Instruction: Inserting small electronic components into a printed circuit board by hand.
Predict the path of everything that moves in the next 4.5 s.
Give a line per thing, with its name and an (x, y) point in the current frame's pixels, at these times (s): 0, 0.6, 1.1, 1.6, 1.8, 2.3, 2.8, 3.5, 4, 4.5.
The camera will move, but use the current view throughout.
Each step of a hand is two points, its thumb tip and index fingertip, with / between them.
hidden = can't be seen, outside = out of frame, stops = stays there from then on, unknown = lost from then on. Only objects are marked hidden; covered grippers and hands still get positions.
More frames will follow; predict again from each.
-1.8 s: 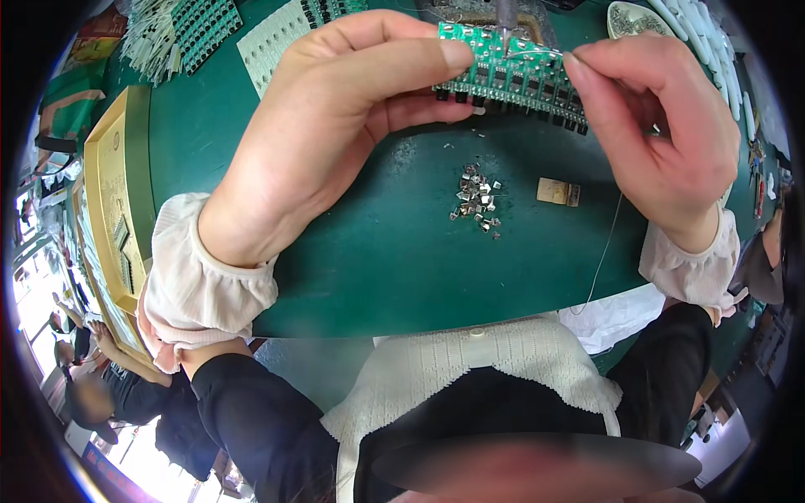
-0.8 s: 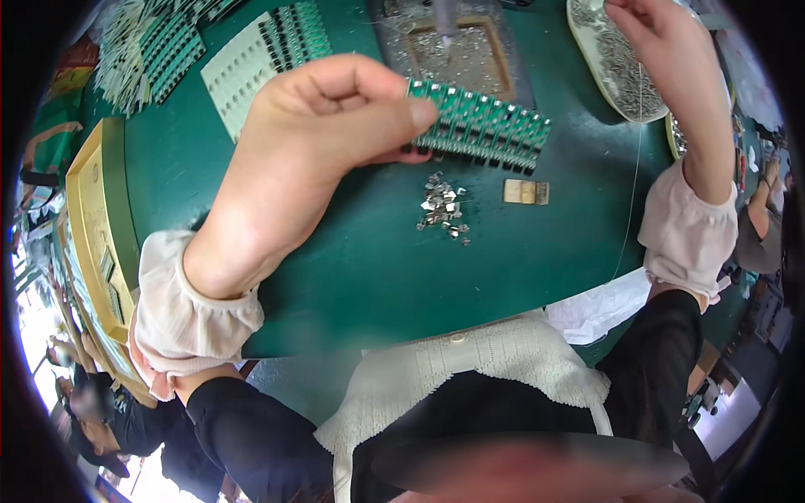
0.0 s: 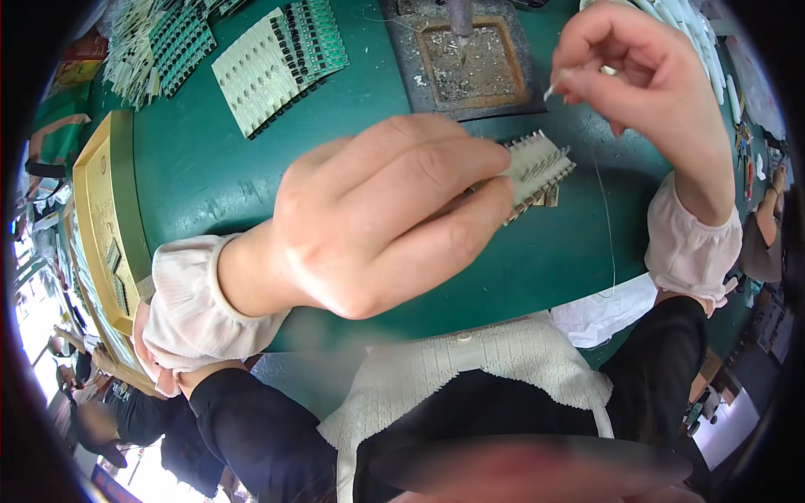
green circuit board strip: (528, 170) (506, 185) (502, 184) (518, 174) (492, 111) (477, 65) (471, 64) (505, 170) (512, 180) (464, 149)
thin solder wire: (553, 88) (534, 164) (534, 163) (555, 46) (531, 77) (495, 39) (491, 45) (642, 113) (641, 133) (640, 134)
left hand: (448, 205)/(493, 178) (437, 194)/(472, 169) (427, 207)/(472, 162) (440, 192)/(470, 178) (429, 120)/(432, 98) (384, 47)/(398, 51) (389, 54)/(384, 60) (438, 175)/(438, 160) (432, 202)/(453, 190) (406, 200)/(468, 180)
right hand: (573, 84)/(574, 72) (530, 177)/(522, 157) (521, 181)/(527, 159) (566, 106)/(569, 69) (543, 123)/(550, 85) (517, 77)/(527, 43) (527, 65)/(523, 48) (615, 29)/(619, 25) (609, 31)/(615, 28) (591, 20)/(597, 19)

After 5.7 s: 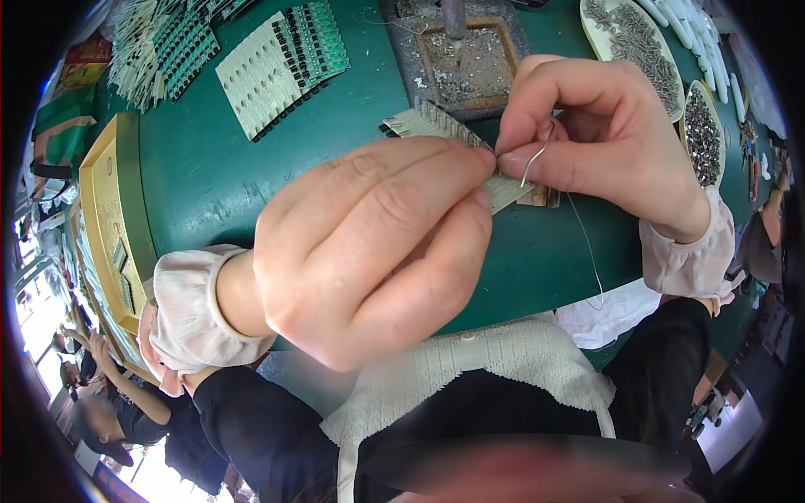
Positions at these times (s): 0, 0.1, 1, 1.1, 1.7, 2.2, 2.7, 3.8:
green circuit board strip: (450, 136) (450, 136) (490, 182) (506, 203) (482, 128) (484, 125) (479, 140) (516, 187)
thin solder wire: (535, 157) (534, 156) (546, 60) (544, 59) (531, 54) (527, 56) (555, 35) (636, 197)
left hand: (451, 204)/(469, 188) (453, 206)/(472, 191) (454, 218)/(474, 215) (442, 210)/(467, 192) (405, 70)/(414, 66) (403, 75)/(408, 71) (413, 85)/(417, 81) (436, 199)/(472, 197)
right hand: (518, 165)/(517, 153) (520, 165)/(519, 153) (544, 141)/(540, 109) (559, 143)/(553, 111) (484, 96)/(485, 74) (474, 54)/(483, 40) (580, 30)/(590, 27) (601, 37)/(613, 47)

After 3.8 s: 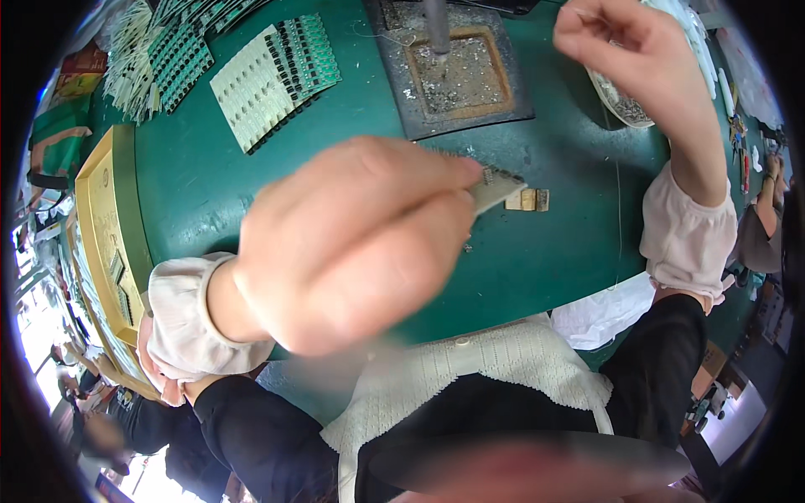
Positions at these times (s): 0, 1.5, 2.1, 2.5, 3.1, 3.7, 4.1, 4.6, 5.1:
green circuit board strip: (491, 186) (448, 158) (457, 153) (451, 151) (444, 168) (449, 150) (450, 152) (446, 154) (145, 175)
thin solder wire: (618, 189) (511, 82) (501, 67) (497, 65) (498, 61) (482, 59) (484, 55) (487, 48) (524, 172)
small tan and metal block: (528, 200) (528, 200) (528, 200) (528, 200) (528, 200) (528, 200) (528, 200) (528, 200) (520, 186)
left hand: (417, 204)/(447, 198) (414, 146)/(416, 120) (397, 96)/(401, 93) (392, 94)/(397, 93) (401, 109)/(405, 107) (384, 84)/(377, 85) (386, 79)/(380, 83) (382, 86)/(381, 89) (96, 194)/(95, 184)
right hand: (573, 34)/(585, 43) (532, 134)/(544, 110) (531, 97)/(543, 87) (545, 88)/(557, 83) (518, 88)/(529, 77) (502, 77)/(513, 62) (507, 74)/(520, 61) (504, 63)/(518, 49) (546, 201)/(533, 168)

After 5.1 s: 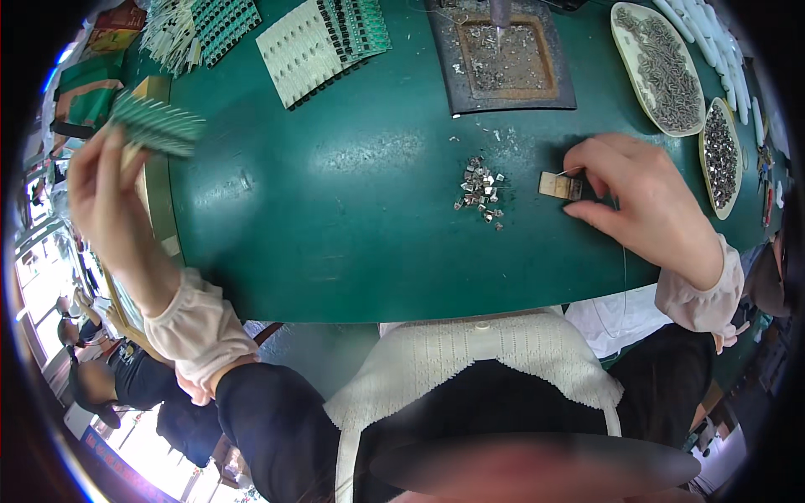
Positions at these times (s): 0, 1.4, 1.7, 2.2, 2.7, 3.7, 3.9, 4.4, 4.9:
green circuit board strip: (157, 126) (125, 217) stops
thin solder wire: (566, 172) (591, 128) (561, 183) (548, 234) (544, 195) (554, 141) (557, 148) (558, 156) (566, 109)
small tan and metal block: (560, 186) (518, 217) (495, 197) (496, 212) (490, 208) (498, 139) (520, 139) (522, 144) hidden
green circuit board strip: (362, 25) (362, 25) (362, 25) (362, 25) (362, 25) (441, 36) (472, 71) (476, 73) (464, 27)
left hand: (106, 143)/(106, 133) (488, 221)/(491, 196) (493, 202)/(490, 187) (486, 207)/(496, 202) (464, 182)/(465, 180) (451, 91)/(447, 66) (465, 133)/(480, 89) (470, 145)/(485, 82) (460, 80)/(454, 31)
right hand: (583, 207)/(577, 169) (588, 129)/(582, 120) (524, 195)/(528, 179) (513, 222)/(525, 213) (522, 210)/(517, 178) (531, 156)/(528, 120) (530, 151)/(530, 116) (529, 154)/(529, 122) (592, 142)/(591, 123)

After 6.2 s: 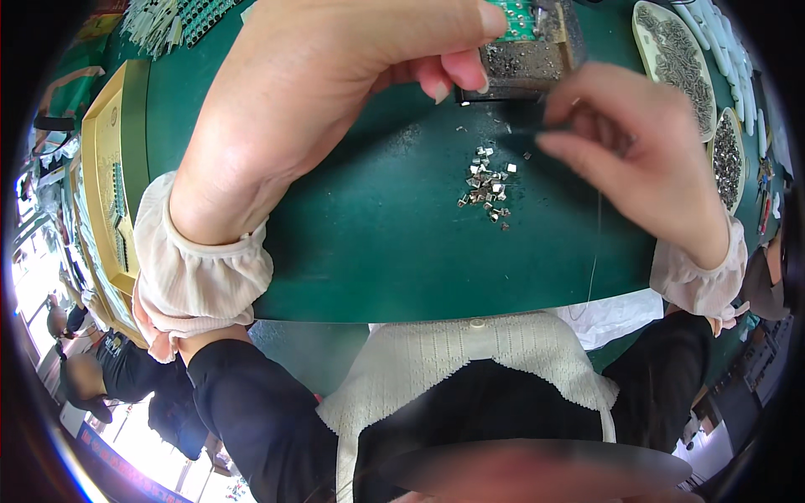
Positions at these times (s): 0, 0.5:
thin solder wire: (599, 207) (535, 153)
green circuit board strip: (513, 18) (486, 19)
left hand: (494, 14)/outside (481, 43)/outside
right hand: (571, 142)/(568, 124) (550, 157)/(542, 142)

